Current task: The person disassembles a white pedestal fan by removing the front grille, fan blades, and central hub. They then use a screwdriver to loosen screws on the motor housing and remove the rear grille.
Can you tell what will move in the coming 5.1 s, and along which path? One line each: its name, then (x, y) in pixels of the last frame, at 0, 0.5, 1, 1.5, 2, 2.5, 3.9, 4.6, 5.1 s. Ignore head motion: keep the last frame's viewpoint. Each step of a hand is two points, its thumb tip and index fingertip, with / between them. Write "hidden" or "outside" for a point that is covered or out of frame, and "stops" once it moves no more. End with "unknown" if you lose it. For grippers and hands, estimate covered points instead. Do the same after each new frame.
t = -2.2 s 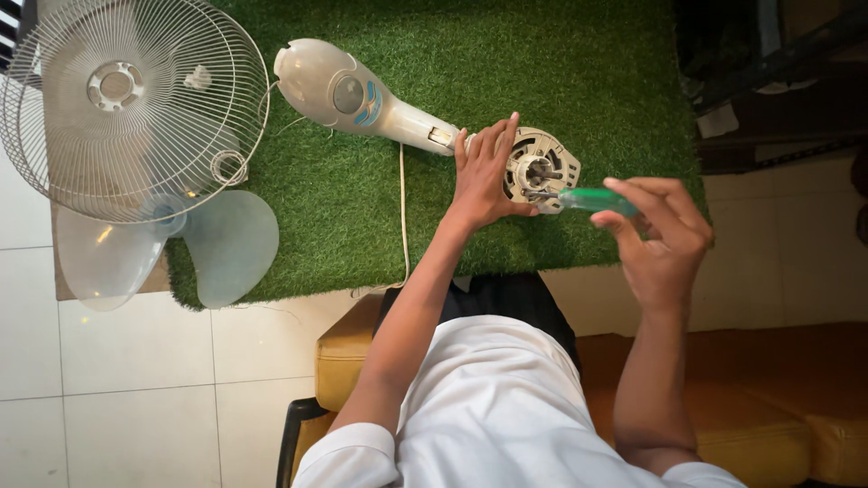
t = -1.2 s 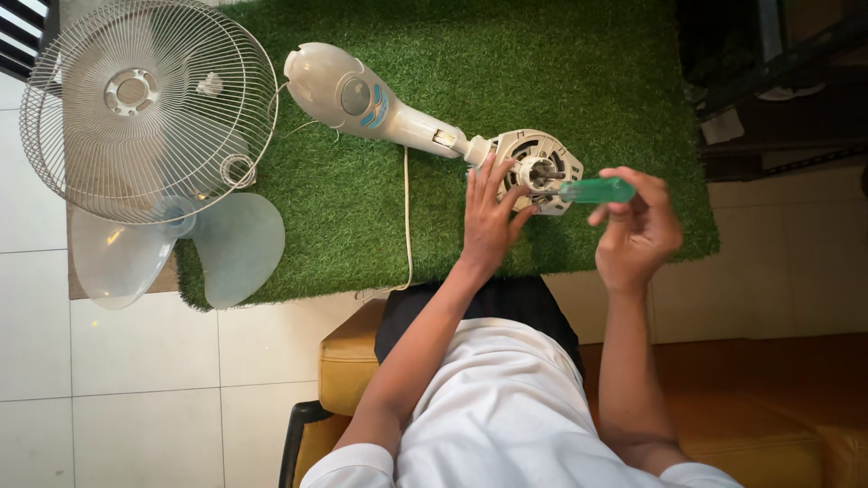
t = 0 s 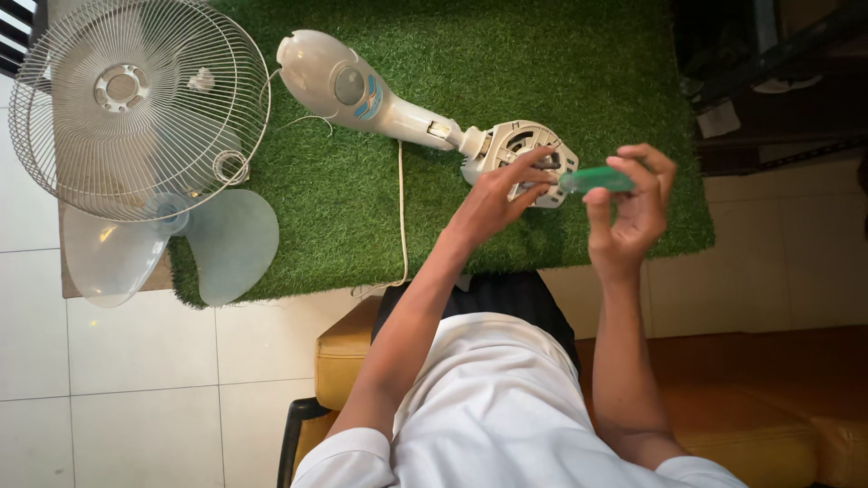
left hand: (546, 193)/(551, 148) (547, 192)/(551, 145) (533, 202)/(534, 142) (529, 197)/(521, 186) (519, 194)/(518, 178) (519, 191)/(515, 171) (522, 187)/(523, 178) stops
right hand: (593, 189)/(606, 164) (574, 186)/(593, 151) (573, 182)/(623, 151) (608, 182)/(634, 151) (592, 200)/(630, 161) (573, 199)/(619, 174) (576, 190)/(609, 169) (587, 194)/(607, 152) (578, 187)/(620, 152)

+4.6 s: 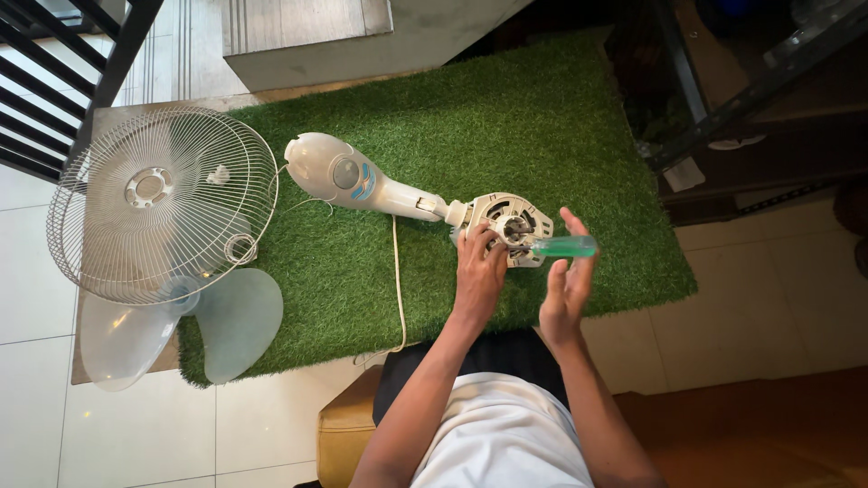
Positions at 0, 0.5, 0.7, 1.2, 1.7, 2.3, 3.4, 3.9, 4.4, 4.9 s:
right hand: (554, 260)/(567, 223) (547, 253)/(579, 222) (546, 247)/(568, 225) (545, 254)/(568, 223) (530, 259)/(563, 223) (536, 247)/(559, 223) (534, 250)/(568, 222) (541, 246)/(562, 223) (547, 248)/(576, 214) (549, 255)/(581, 217)

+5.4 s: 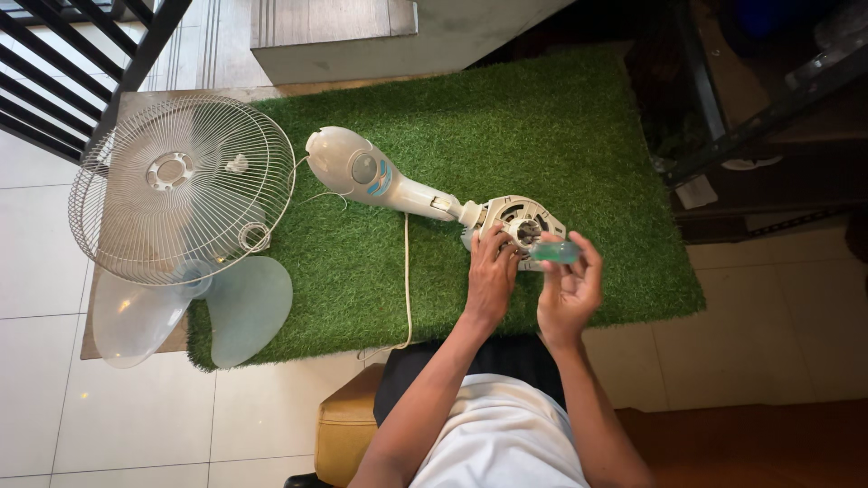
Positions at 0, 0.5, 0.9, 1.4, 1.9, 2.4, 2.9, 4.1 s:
green-handled screwdriver: (551, 252) (583, 255) (589, 241) (557, 262) (563, 261) stops
left hand: (517, 256)/(516, 248) (514, 254)/(513, 244) (513, 251)/(512, 248) (502, 251)/(503, 247) (367, 270)/(371, 271) (303, 267)/(303, 272) (295, 244)/(298, 248) (301, 243)/(292, 246)
right hand: (546, 260)/(571, 234) (595, 261)/(600, 239) (588, 248)/(582, 238) (542, 255)/(556, 250) (549, 253)/(562, 249) stops

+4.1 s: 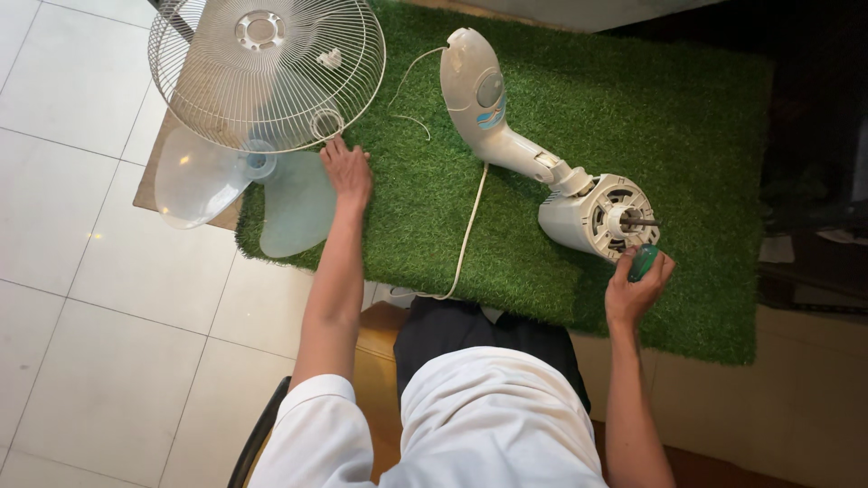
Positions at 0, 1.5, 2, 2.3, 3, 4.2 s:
green-handled screwdriver: (642, 263) (642, 262) (635, 266) (641, 272) (706, 263) (641, 276)
white plastic ring nut: (327, 125) (393, 180) stops
left hand: (369, 155)/(359, 154) (387, 194)/(400, 178) (628, 255)/(635, 197) (620, 255)/(642, 193) (605, 257)/(636, 206) (605, 255)/(637, 203)
right hand: (631, 250)/(638, 250) (629, 251)/(637, 253) (624, 258)/(636, 253) (630, 260)/(639, 260) (706, 270)/(709, 257) (610, 280)/(643, 268)

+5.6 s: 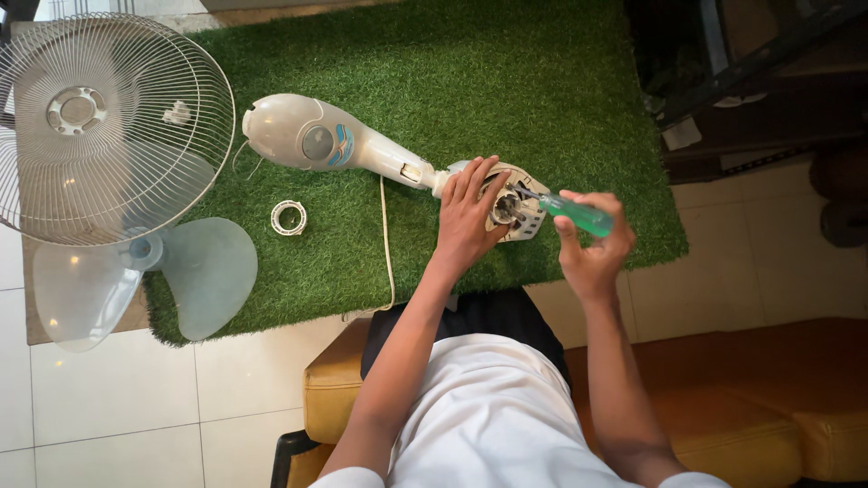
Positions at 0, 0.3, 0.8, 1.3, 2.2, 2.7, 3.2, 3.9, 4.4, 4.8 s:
green-handled screwdriver: (567, 210) (559, 224) (579, 190) (580, 184) (573, 190) (568, 187) (572, 185) stops
left hand: (507, 228)/(507, 172) (504, 229)/(505, 171) (505, 231)/(506, 173) (507, 229)/(505, 174) (509, 228)/(509, 180) (508, 228)/(510, 180) (508, 219)/(511, 167) (509, 218)/(514, 164) (510, 216)/(514, 161) (514, 220)/(514, 156)
right hand: (558, 216)/(576, 202) (547, 230)/(570, 220) (569, 171)/(572, 182) (560, 166)/(567, 185) (562, 195)/(571, 174) (559, 185)/(572, 173) (569, 187)/(580, 171) (573, 187)/(572, 165) (566, 185)/(586, 163) (573, 184)/(578, 163)

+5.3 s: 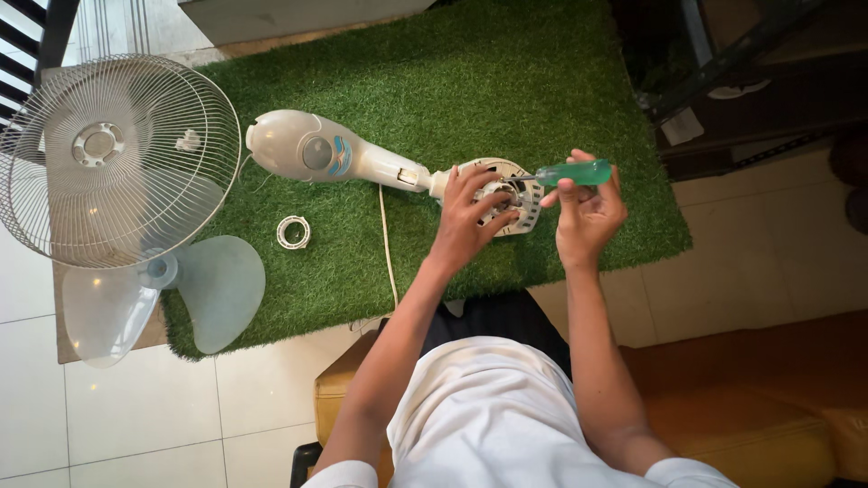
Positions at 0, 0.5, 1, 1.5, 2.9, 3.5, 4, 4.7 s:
green-handled screwdriver: (563, 175) (555, 180) (557, 181) (559, 177) (560, 183) (563, 205) (575, 180) (563, 186)
right hand: (562, 176)/(569, 159) (551, 182)/(575, 167) (557, 185)/(568, 153) (567, 185)/(577, 159) (559, 185)/(572, 170) (531, 187)/(551, 162) (561, 185)/(574, 167) (573, 184)/(574, 167)

